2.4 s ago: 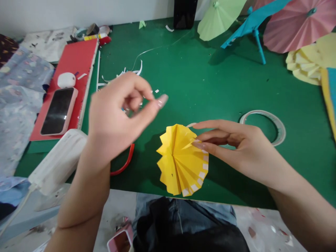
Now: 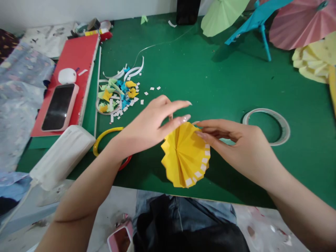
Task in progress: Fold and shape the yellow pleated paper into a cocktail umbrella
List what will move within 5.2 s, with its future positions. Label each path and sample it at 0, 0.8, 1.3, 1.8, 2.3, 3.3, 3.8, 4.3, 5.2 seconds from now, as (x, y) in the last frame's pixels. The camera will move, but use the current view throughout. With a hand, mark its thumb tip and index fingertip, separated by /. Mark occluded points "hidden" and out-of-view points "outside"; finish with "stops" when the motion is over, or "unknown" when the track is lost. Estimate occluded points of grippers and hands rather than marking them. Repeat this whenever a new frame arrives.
yellow pleated paper canopy: (185, 154) (185, 161) (188, 162) (187, 168) (187, 170) (187, 172) (189, 167) hidden hidden
left hand: (181, 118)/(189, 105) (183, 124)/(185, 127) (182, 123)/(183, 128) (185, 129)/(187, 134) (187, 131)/(188, 137) (187, 131)/(188, 138) (188, 128)/(187, 135) unknown
right hand: (200, 134)/(194, 127) (207, 139)/(190, 131) (202, 136)/(190, 124) (190, 133)/(197, 149) (190, 139)/(197, 151) (195, 140)/(198, 148) (194, 152)/(191, 149) unknown

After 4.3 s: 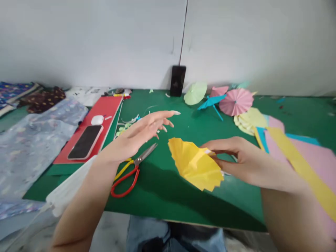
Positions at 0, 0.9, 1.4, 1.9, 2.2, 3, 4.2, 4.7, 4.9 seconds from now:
yellow pleated paper canopy: (195, 165) (191, 138) (197, 145) (205, 152) (206, 156) (207, 166) (204, 175) (197, 173) (197, 159)
left hand: (160, 127)/(177, 117) (187, 125)/(180, 134) (190, 132)/(186, 142) (196, 136)/(193, 149) (203, 142)/(194, 148) (204, 148)/(220, 132) (195, 124)/(189, 148) (197, 136)/(188, 153) (195, 133)/(197, 140)
right hand: (204, 160)/(191, 161) (236, 145)/(218, 114) (212, 141)/(215, 146) (227, 138)/(224, 146) (231, 131)/(221, 143) (229, 129)/(221, 149) (216, 142)/(217, 160) (203, 142)/(207, 156) (205, 133)/(206, 148)

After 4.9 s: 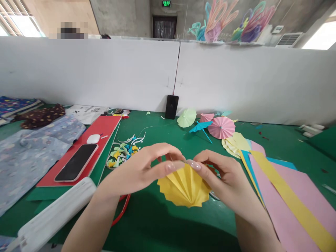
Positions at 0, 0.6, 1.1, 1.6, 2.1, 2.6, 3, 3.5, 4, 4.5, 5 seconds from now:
yellow pleated paper canopy: (184, 184) (186, 155) (176, 182) (179, 232) (181, 230) (181, 213) (179, 221) (180, 228) outside outside outside
left hand: (181, 162)/(184, 167) (169, 159)/(177, 160) (171, 213)/(182, 208) outside (160, 239)/(176, 223) (167, 227)/(181, 218) (165, 237)/(178, 218) (164, 237)/(174, 217) (154, 237)/(174, 242) outside/(201, 251) (167, 227)/(190, 229)
right hand: (190, 162)/(192, 174) (202, 157)/(210, 136) (200, 200)/(213, 202) outside outside outside/(181, 232) (196, 237)/outside outside outside outside (190, 243)/(189, 228)

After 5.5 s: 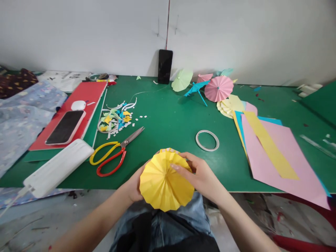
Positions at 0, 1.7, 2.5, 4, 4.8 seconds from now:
yellow pleated paper canopy: (166, 180) (162, 180) (166, 175) (167, 193) (166, 173)
right hand: (173, 166)/(172, 161) (168, 161)/(167, 156) (176, 151)/(172, 146) (195, 206)/(188, 175) (184, 170)/(182, 171)

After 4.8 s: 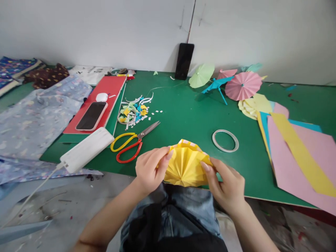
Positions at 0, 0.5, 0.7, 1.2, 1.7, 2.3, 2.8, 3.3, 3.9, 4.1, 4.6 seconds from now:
yellow pleated paper canopy: (185, 165) (186, 167) (187, 166) (195, 192) (214, 238) (199, 209) (194, 164) (191, 129) (185, 121) (190, 115) (208, 95)
left hand: (168, 154)/(171, 153) (173, 146)/(173, 146) (169, 144)/(170, 140) (175, 182)/(170, 187) (178, 222)/(176, 203) (163, 199)/(165, 201) (179, 156)/(179, 154) (175, 121)/(175, 125) (169, 109)/(173, 110) (171, 95)/(176, 97) (188, 58)/(186, 75)
right hand: (204, 165)/(201, 165) (203, 156)/(202, 163) (206, 154)/(205, 165) (212, 180)/(215, 168) (241, 241)/(253, 227) (218, 196)/(227, 181) (204, 154)/(210, 141) (203, 125)/(206, 117) (203, 109)/(190, 107) (206, 102)/(191, 95) (239, 86)/(220, 66)

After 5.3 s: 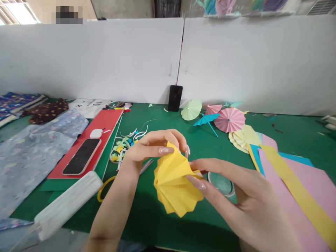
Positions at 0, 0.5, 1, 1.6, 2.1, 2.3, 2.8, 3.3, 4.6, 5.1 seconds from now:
yellow pleated paper canopy: (177, 181) (181, 182) (179, 180) (178, 179) (185, 195) (184, 198) (182, 202) (182, 196) (190, 205) (188, 203)
left hand: (173, 151)/(175, 155) (170, 152)/(174, 157) (184, 152)/(188, 164) (175, 167)/(184, 171) (184, 184)/(177, 187) (189, 195)/(180, 194) (199, 190)/(182, 192) (193, 163)/(173, 172) (209, 195)/(186, 195) (207, 177)/(185, 184)
right hand: (192, 178)/(189, 172) (185, 205)/(193, 175) (192, 175)/(197, 184) (191, 177)/(195, 188) (189, 187)/(195, 198) (189, 192)/(196, 206) (187, 183)/(203, 198) (188, 179)/(197, 190) (186, 191)/(202, 203) (184, 189)/(200, 194)

